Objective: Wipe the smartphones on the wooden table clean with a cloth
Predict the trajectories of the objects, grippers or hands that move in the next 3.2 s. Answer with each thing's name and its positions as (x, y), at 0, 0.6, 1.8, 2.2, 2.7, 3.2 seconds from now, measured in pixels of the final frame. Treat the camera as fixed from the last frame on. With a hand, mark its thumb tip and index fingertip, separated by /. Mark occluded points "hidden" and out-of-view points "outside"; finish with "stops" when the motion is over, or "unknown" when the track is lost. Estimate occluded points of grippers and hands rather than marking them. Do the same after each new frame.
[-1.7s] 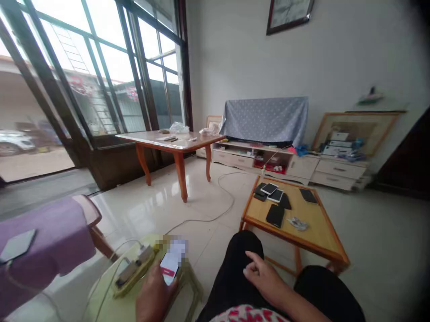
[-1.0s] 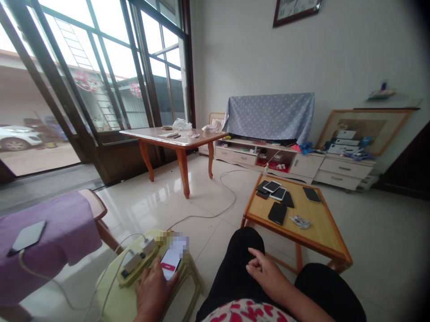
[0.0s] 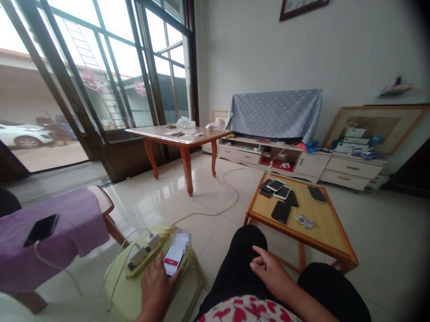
left hand: (177, 266)/(161, 254) (177, 269)/(162, 256) (173, 267)/(160, 257) (188, 266)/(179, 251) (243, 259)/(238, 265) (267, 254)/(259, 260)
right hand: (253, 264)/(252, 248) (253, 264)/(252, 249) (253, 265)/(252, 249) (254, 265)/(253, 250) (260, 266)/(261, 274) (268, 262)/(274, 276)

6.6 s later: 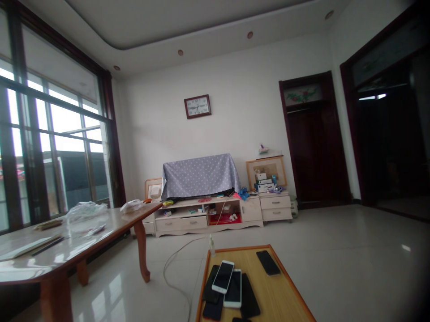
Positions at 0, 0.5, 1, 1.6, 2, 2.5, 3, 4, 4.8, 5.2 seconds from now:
black smartphone with white label on back: (241, 319) (241, 319) (241, 319) outside outside outside outside outside stops
left hand: (242, 272)/(240, 267) (236, 278)/(232, 269) outside outside outside outside outside outside outside outside

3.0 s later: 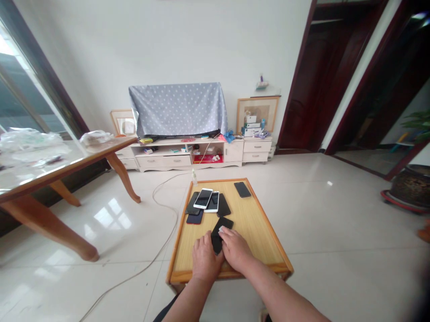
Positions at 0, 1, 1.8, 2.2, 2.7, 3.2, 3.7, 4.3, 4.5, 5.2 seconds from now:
black smartphone with white label on back: (220, 235) (217, 244) (218, 240) (216, 237) (214, 234) (212, 233) (218, 236) (222, 237) (221, 238) (218, 236)
small white wiping cloth: (222, 230) (218, 248) (220, 237) (220, 232) (223, 222) (223, 224) (221, 241) (231, 231) (219, 246) (220, 244)
left hand: (220, 246)/(211, 233) (216, 260)/(210, 243) stops
right hand: (225, 243)/(218, 232) (222, 254)/(215, 247) (223, 248)/(217, 240) (222, 243)/(217, 237) (222, 233)/(217, 225) (223, 237)/(219, 229) (226, 253)/(218, 246) (231, 244)/(225, 240) (224, 253)/(216, 247) (224, 249)/(217, 246)

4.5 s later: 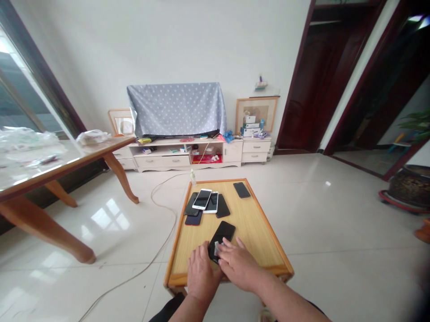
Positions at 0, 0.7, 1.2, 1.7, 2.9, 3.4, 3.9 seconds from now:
small white wiping cloth: (218, 248) (219, 245) (215, 241) (224, 222) (234, 226) (233, 226) (233, 223)
right hand: (223, 254)/(215, 249) (223, 250)/(216, 247) (221, 248)/(213, 244) (222, 234)/(217, 228) (234, 222)/(232, 221) (238, 222)/(235, 219) (238, 219)/(235, 217)

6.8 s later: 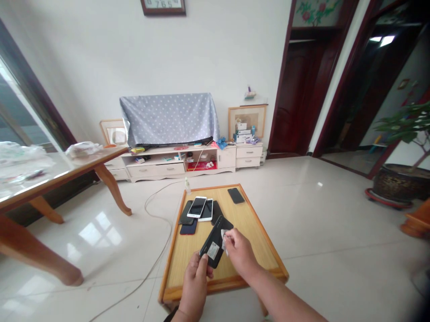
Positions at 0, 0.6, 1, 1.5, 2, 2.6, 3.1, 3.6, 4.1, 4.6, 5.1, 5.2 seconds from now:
black smartphone with white label on back: (216, 242) (216, 242) (214, 242) (211, 242) (216, 242) (216, 243) (217, 241) (229, 241) (217, 250) (214, 248) (215, 246) (217, 251)
small white wiping cloth: (225, 240) (212, 245) (207, 244) (209, 246) (230, 234) (230, 232) (226, 241) (225, 240) (223, 239) (222, 238) (210, 248) (218, 241)
left hand: (208, 256)/(210, 263) (208, 257)/(209, 265) (206, 256)/(207, 263) (203, 255)/(204, 265) (208, 256)/(209, 261) (209, 258)/(211, 261) (215, 263)/(216, 258) (222, 265)/(213, 250) (208, 251)/(224, 254) (205, 250)/(218, 249) stops
right hand: (226, 240)/(225, 241) (219, 253)/(210, 244) (209, 262)/(204, 244) (213, 259)/(208, 243) (229, 233)/(231, 233) (229, 232)/(231, 235) (230, 231)/(224, 237) (231, 233)/(231, 236) (228, 234)/(225, 239) (227, 239)/(225, 240) (216, 257)/(207, 256) (222, 246)/(217, 241)

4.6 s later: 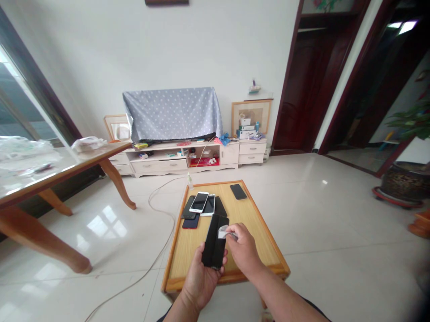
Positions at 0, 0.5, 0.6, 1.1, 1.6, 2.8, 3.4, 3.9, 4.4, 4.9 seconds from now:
black smartphone with white label on back: (216, 241) (216, 240) (218, 245) (222, 248) (217, 245) hidden (221, 241) (222, 249) (211, 244) (211, 245)
small white wiping cloth: (224, 233) (211, 241) (219, 236) (225, 234) (215, 247) (213, 243) (227, 227) (231, 228) (215, 227) (211, 230)
right hand: (229, 234)/(227, 234) (217, 250)/(209, 249) (224, 240)/(218, 236) (232, 234)/(227, 232) (222, 243)/(218, 245) (212, 244)/(218, 243) (231, 221)/(234, 226) (235, 223)/(235, 226) (215, 252)/(207, 235) (211, 256)/(205, 238)

